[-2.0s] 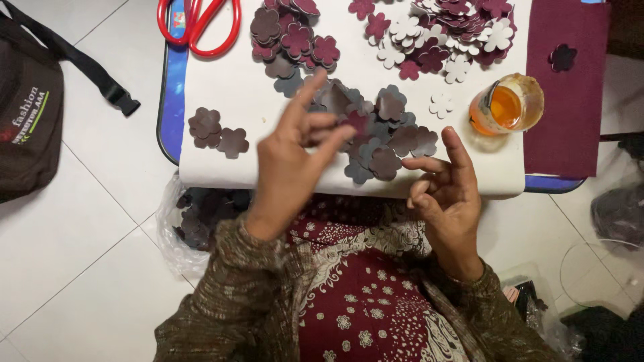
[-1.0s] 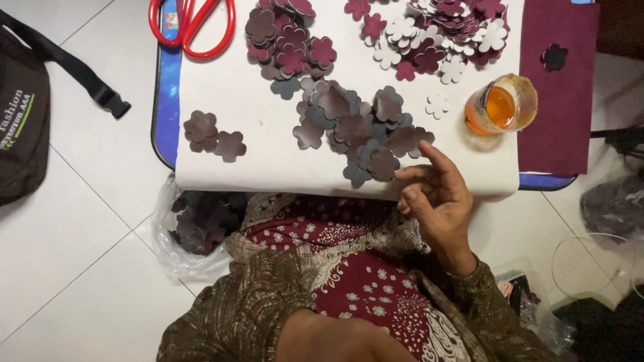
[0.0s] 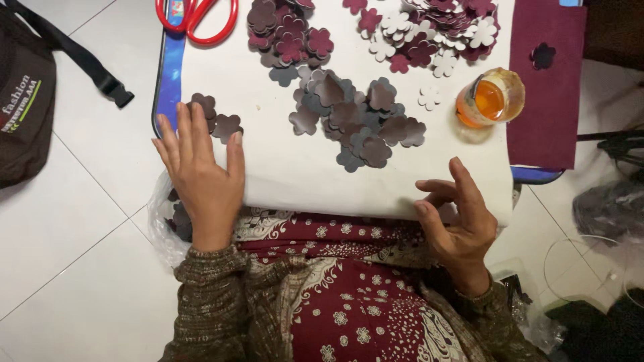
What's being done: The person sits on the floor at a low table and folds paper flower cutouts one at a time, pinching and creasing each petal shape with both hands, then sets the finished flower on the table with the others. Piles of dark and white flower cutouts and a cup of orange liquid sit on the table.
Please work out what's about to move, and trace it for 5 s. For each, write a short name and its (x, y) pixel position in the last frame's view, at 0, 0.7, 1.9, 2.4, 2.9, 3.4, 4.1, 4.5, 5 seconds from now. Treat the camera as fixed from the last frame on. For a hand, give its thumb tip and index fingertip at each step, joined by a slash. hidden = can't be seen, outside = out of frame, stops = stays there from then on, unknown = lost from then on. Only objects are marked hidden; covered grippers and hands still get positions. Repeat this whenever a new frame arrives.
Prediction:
dark brown flower cutout: hidden hidden (401, 124) (434, 108) (391, 145) (412, 147) (418, 143) stops
small maroon flower cutout with white back: hidden hidden hidden hidden hidden hidden hidden (416, 51) (390, 115)
dark brown flower cutout with grey back: hidden hidden (385, 136) (368, 129) (352, 109) hidden hidden hidden hidden
left hand: (239, 138)/(194, 106) (251, 105)/(224, 84) (374, 140)/(381, 135) (359, 130)/(364, 124) (337, 114)/(341, 105) (356, 157)/(347, 138) (411, 83)/(419, 55) (409, 68)/(411, 56) (386, 126)/(380, 85)
right hand: (420, 200)/(457, 161) (445, 174)/(479, 140) (387, 153)/(452, 93) (430, 131)/(489, 92) (392, 159)/(428, 117) (418, 156)/(447, 119) (435, 135)/(468, 115) (450, 137)/(474, 118) (447, 155)/(470, 148)

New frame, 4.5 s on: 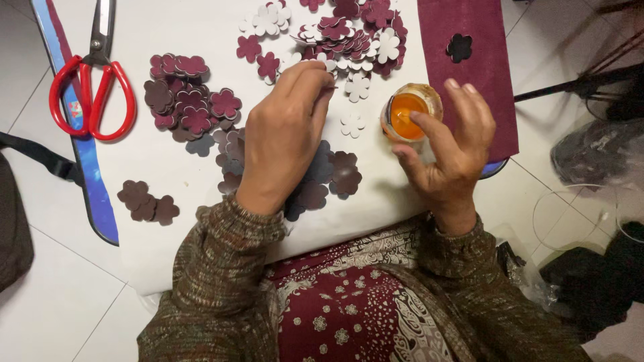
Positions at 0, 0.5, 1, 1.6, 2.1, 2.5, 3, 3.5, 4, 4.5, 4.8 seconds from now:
dark brown flower cutout: (344, 180) (344, 180) (344, 180) (344, 180) (344, 180) (344, 180) (344, 180) (344, 180) (350, 179) (305, 141) (287, 178)
small maroon flower cutout with white back: (328, 76) (322, 146) (336, 175) (336, 180) (334, 183) (349, 216) (387, 212) (374, 217) (364, 211) (360, 211) (368, 197)
left hand: (328, 94)/(324, 84) (321, 159)/(303, 119) (323, 181)/(307, 136) (321, 185)/(299, 135) (318, 185)/(297, 137) (337, 212)/(326, 165) (347, 191)/(350, 178) (350, 193)/(350, 192) (355, 176)/(346, 174) (303, 138)/(307, 138) (282, 159)/(286, 144)
right hand: (394, 145)/(416, 115) (392, 167)/(418, 149) (365, 190)/(350, 179) (362, 192)/(338, 180) (377, 190)/(377, 173) (364, 213)/(390, 188) (400, 212)/(424, 175) (389, 217)/(407, 178) (380, 209)/(391, 161) (376, 209)/(389, 147) (383, 197)/(411, 126)

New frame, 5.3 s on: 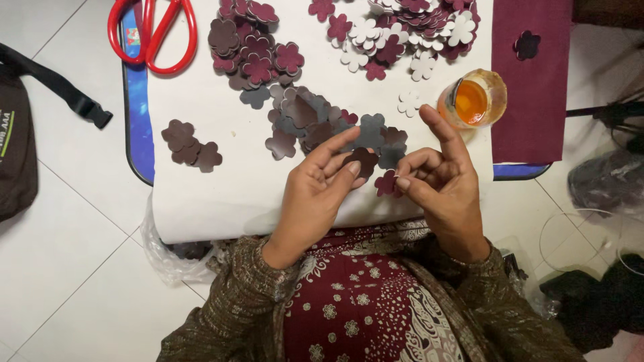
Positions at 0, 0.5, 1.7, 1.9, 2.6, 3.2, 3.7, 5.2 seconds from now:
small maroon flower cutout with white back: (388, 184) (366, 177) (364, 174) (365, 172) (368, 174) (369, 175) (371, 175) hidden
left hand: (356, 167)/(355, 129) (351, 167)/(341, 121) (344, 163)/(335, 124) (354, 166)/(336, 122) (361, 174)/(332, 122) (363, 174)/(326, 117) (363, 175)/(330, 118) (342, 71)/(337, 49)
right hand: (402, 180)/(429, 110) (392, 175)/(410, 106) (385, 171)/(409, 103) (385, 171)/(409, 103) (380, 170)/(401, 111) (387, 171)/(404, 117) (380, 173)/(402, 117) (384, 176)/(405, 127)

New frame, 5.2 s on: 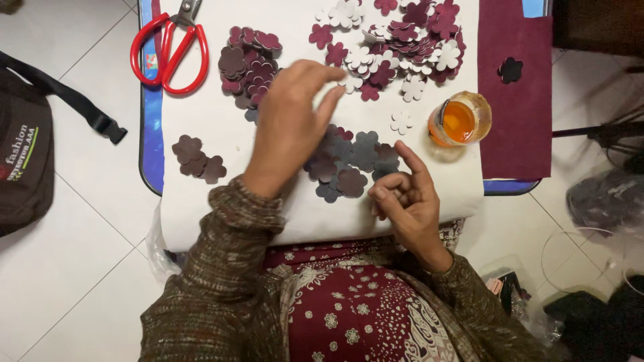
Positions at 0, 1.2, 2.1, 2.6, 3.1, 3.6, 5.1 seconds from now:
small maroon flower cutout with white back: hidden (370, 133) (383, 176) (380, 179) (376, 198) (390, 209) (420, 194)
dark brown flower cutout with grey back: hidden hidden hidden hidden (353, 177) (358, 183) (382, 180)
left hand: (340, 92)/(336, 73) (356, 134)/(353, 107) (367, 180)/(361, 137) (365, 178)/(357, 136) (363, 194)/(358, 154) (359, 185)/(358, 165) (361, 169)/(383, 163)
right hand: (381, 191)/(402, 145) (434, 145)/(456, 130) (401, 190)/(390, 175) (397, 196)/(381, 181) (389, 201)/(426, 167) (400, 217)/(439, 185) (436, 195)/(465, 141)

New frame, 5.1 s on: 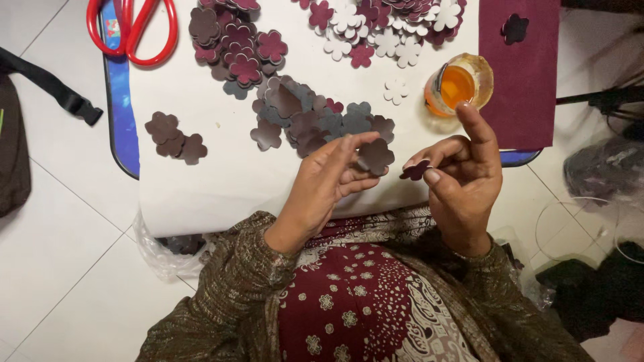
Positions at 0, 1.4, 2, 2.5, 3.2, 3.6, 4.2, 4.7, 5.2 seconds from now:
small maroon flower cutout with white back: (416, 170) (377, 166) (374, 166) (374, 165) (371, 167) stops
dark brown flower cutout with grey back: (375, 156) (372, 165) (373, 164) (371, 162) (369, 164) (370, 169) stops
left hand: (353, 145)/(377, 137) (353, 152)/(378, 146) (356, 158)/(374, 147) (369, 169)/(368, 137) (366, 169)/(361, 134) (369, 172)/(358, 129) (365, 169)/(350, 125) (366, 171)/(350, 128) (359, 165)/(350, 129)
right hand: (432, 170)/(463, 111) (395, 163)/(424, 103) (393, 162)/(425, 102) (392, 166)/(422, 105) (386, 167)/(411, 110) (387, 168)/(401, 115) (379, 173)/(402, 118) stops

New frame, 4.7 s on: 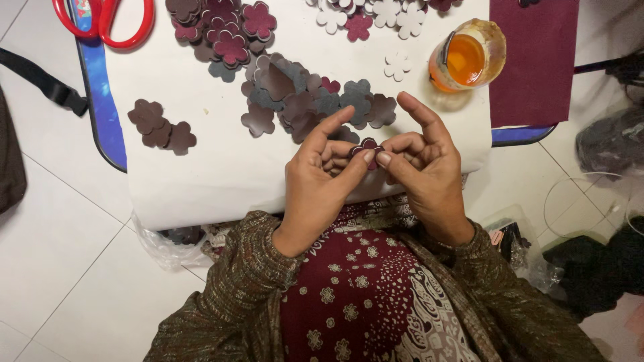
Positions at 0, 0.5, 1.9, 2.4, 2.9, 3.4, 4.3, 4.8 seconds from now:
small maroon flower cutout with white back: (368, 155) (372, 154) (376, 150) (375, 147) (375, 149) (365, 142) (230, 41) (230, 41)
dark brown flower cutout with grey back: (366, 152) (370, 153) (375, 148) (374, 145) (374, 147) (363, 142) (230, 43) (230, 43)
left hand: (367, 155)/(349, 109) (359, 149)/(349, 110) (364, 159)/(347, 107) (366, 150)/(341, 106) (366, 152)/(343, 108) (354, 138)/(329, 90) (382, 91)/(381, 70) (388, 79)/(385, 59)
right hand: (384, 155)/(406, 98) (386, 153)/(409, 96) (383, 156)/(409, 92) (382, 154)/(412, 96) (380, 155)/(408, 98) (390, 157)/(421, 91) (435, 94)/(467, 69) (417, 97)/(453, 73)

